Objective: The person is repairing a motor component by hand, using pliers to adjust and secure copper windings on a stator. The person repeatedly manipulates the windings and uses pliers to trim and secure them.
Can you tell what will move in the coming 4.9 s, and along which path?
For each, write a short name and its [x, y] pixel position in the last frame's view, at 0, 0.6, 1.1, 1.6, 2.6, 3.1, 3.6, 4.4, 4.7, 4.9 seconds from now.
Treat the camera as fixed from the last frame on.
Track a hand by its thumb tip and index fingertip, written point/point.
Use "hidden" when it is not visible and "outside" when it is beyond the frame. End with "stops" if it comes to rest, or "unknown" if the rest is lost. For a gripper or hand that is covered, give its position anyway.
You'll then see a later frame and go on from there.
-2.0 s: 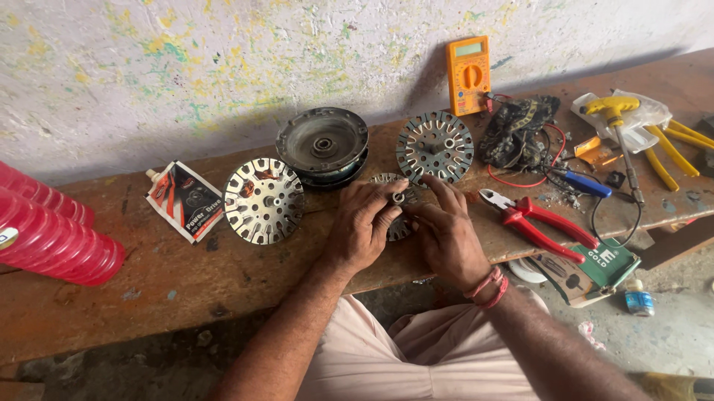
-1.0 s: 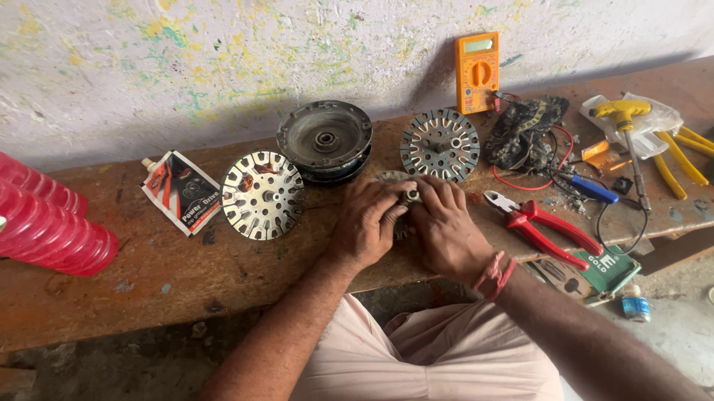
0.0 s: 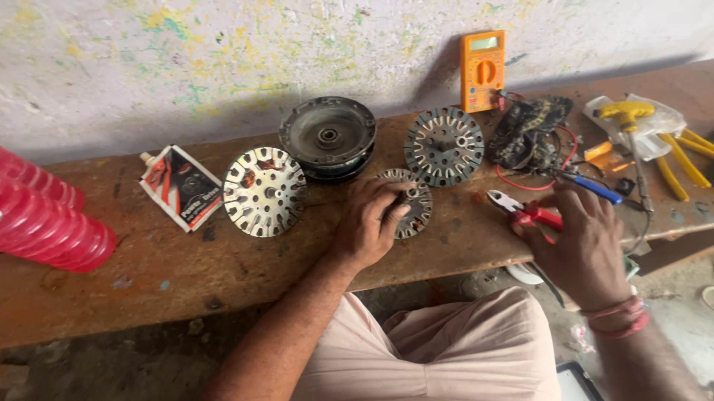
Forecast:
red-handled cutting pliers: [540, 221] [508, 256] [481, 210] [478, 208] [479, 209] [472, 199] [466, 199] [477, 206] [474, 201] [471, 198]
left hand: [407, 205]/[410, 186] [431, 241]/[408, 174] [429, 227]/[390, 173] [428, 223]/[389, 170] [429, 222]/[395, 175] [427, 229]/[401, 177] [425, 231]/[405, 180] stops
right hand: [521, 227]/[541, 210] [500, 294]/[508, 266] [510, 235]/[487, 196] [505, 230]/[482, 194] [503, 230]/[490, 201] [500, 215]/[485, 194] [488, 205]/[483, 191] [503, 226]/[481, 197] [496, 217]/[476, 192] [492, 206]/[468, 184]

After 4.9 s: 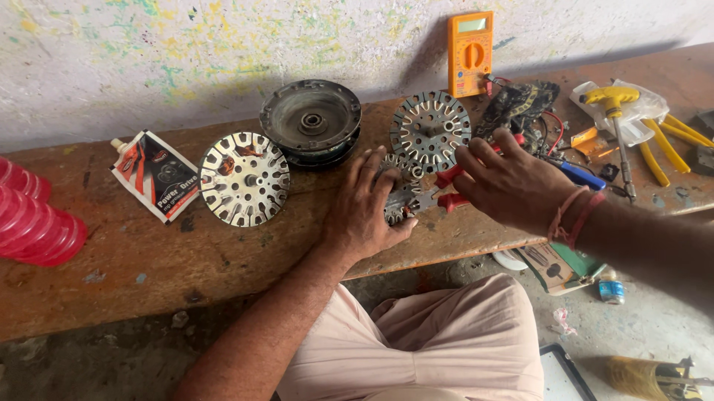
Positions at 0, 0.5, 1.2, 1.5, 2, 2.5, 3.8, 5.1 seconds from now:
red-handled cutting pliers: [457, 187] [459, 199] [463, 195] [460, 190] [454, 198] [462, 216] [445, 191] [457, 218]
right hand: [478, 194]/[454, 172] [481, 199]/[474, 177] [480, 211]/[469, 191] [485, 201]/[459, 182] [461, 208]/[445, 166] [483, 231]/[473, 201] [468, 188]/[440, 180] [473, 248]/[475, 236]

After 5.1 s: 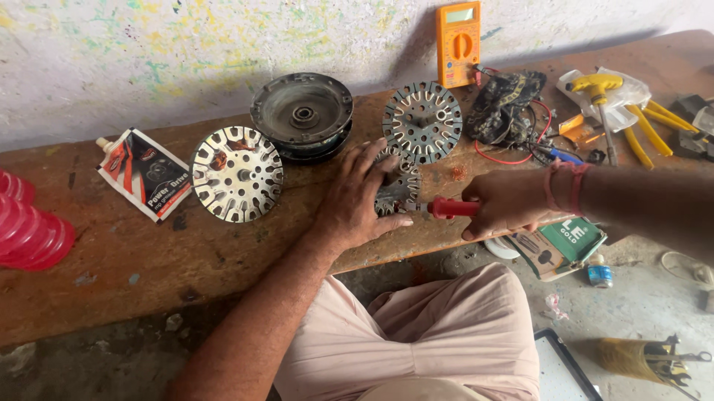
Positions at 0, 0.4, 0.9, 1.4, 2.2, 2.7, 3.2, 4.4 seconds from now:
small slotted metal stator with shaft and copper winding remnants: [389, 185] [390, 182] [389, 180] [389, 176] [386, 181] [392, 180] [391, 178] [381, 171]
red-handled cutting pliers: [455, 208] [463, 194] [491, 204] [489, 247] [439, 256] [443, 254] [444, 257] [422, 261]
left hand: [410, 225]/[395, 157] [408, 223]/[388, 151] [414, 218]/[382, 167] [408, 164]/[379, 157] [386, 173]/[380, 139] [394, 178]/[392, 134] [390, 175]/[382, 131] [378, 165]/[369, 125]
right hand: [471, 238]/[473, 226] [471, 210]/[484, 183] [496, 230]/[507, 206] [470, 277]/[477, 266] [463, 258]/[422, 265] [464, 256]/[428, 260] [441, 289]/[437, 263] [426, 251]/[400, 271]

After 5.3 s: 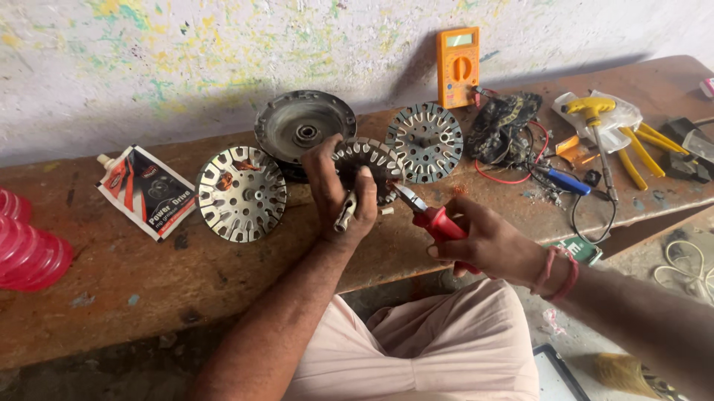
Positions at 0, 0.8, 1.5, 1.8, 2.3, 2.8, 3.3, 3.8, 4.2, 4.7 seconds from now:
small slotted metal stator with shaft and copper winding remnants: [366, 174] [366, 177] [367, 177] [369, 179] [379, 184] [383, 192] [386, 198] [393, 204] [395, 207] [386, 202]
red-handled cutting pliers: [442, 227] [448, 237] [444, 228] [448, 231] [451, 259] [470, 283] [467, 298] [475, 321] [459, 340] [508, 228]
left hand: [363, 170]/[335, 134] [361, 170]/[338, 136] [363, 171]/[343, 136] [362, 171]/[344, 138] [374, 169]/[354, 141] [378, 176]/[365, 152] [383, 185]/[378, 158] [393, 188]/[379, 155] [398, 190]/[389, 158] [387, 179]/[381, 161]
right hand: [435, 250]/[440, 229] [444, 246]/[434, 260] [435, 244]/[439, 240] [438, 259]/[437, 238] [443, 280]/[433, 272] [458, 308]/[454, 295] [457, 330]/[462, 297] [473, 341]/[459, 325] [464, 349]/[450, 340] [500, 252]/[507, 208]

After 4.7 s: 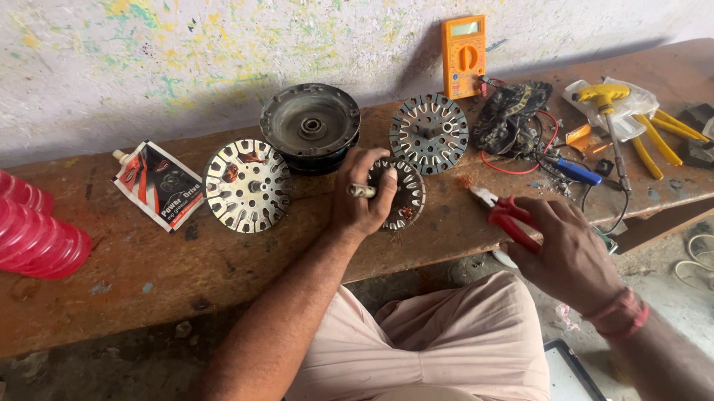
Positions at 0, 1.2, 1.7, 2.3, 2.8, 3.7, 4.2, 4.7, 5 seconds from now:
small slotted metal stator with shaft and copper winding remnants: [392, 194] [394, 195] [394, 192] [411, 200] [423, 203] [421, 205] [418, 200] [408, 184] [407, 179]
red-handled cutting pliers: [515, 221] [520, 206] stops
left hand: [392, 171]/[387, 154] [397, 170]/[395, 157] [389, 161]/[392, 170] [399, 163]/[398, 187] [426, 202]/[417, 195] [407, 194]/[400, 194] [408, 190]/[411, 184] [392, 172]/[396, 167] [379, 165]/[388, 157]
right hand: [506, 243]/[512, 200] [425, 220]/[428, 227] [441, 196]/[438, 201] [387, 231]/[429, 157] [384, 229]/[439, 155] [383, 232]/[438, 154] [386, 232]/[438, 150] [392, 223]/[433, 159] [393, 212]/[409, 154]

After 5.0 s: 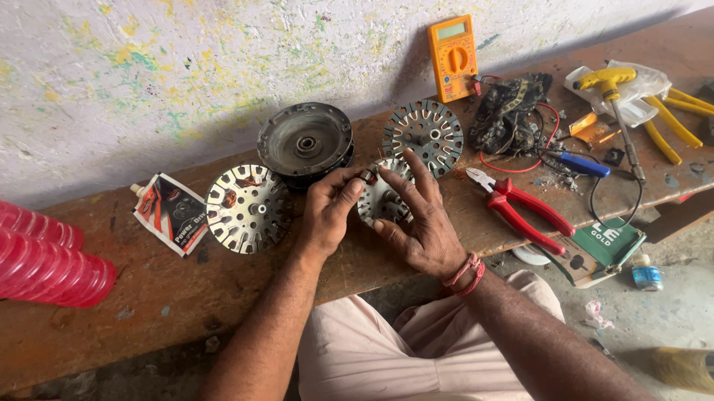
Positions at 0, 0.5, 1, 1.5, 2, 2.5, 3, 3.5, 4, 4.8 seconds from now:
small slotted metal stator with shaft and copper winding remnants: [386, 193] [381, 190] [379, 189] [379, 190] [380, 192] [390, 202] [390, 211] stops
left hand: [357, 182]/[368, 172] [353, 184]/[364, 169] [353, 186]/[363, 172] [352, 186]/[362, 172] [351, 186]/[362, 174] [377, 208]/[380, 193] [375, 206]/[379, 208] [373, 205]/[365, 206] [370, 202]/[363, 204] [378, 198]/[377, 202]
right hand: [374, 226]/[383, 170] [376, 228]/[372, 183] [376, 226]/[374, 179] [378, 231]/[372, 183] [379, 231]/[372, 182] [369, 255]/[395, 164] [370, 253]/[393, 171] [377, 249]/[391, 171] stops

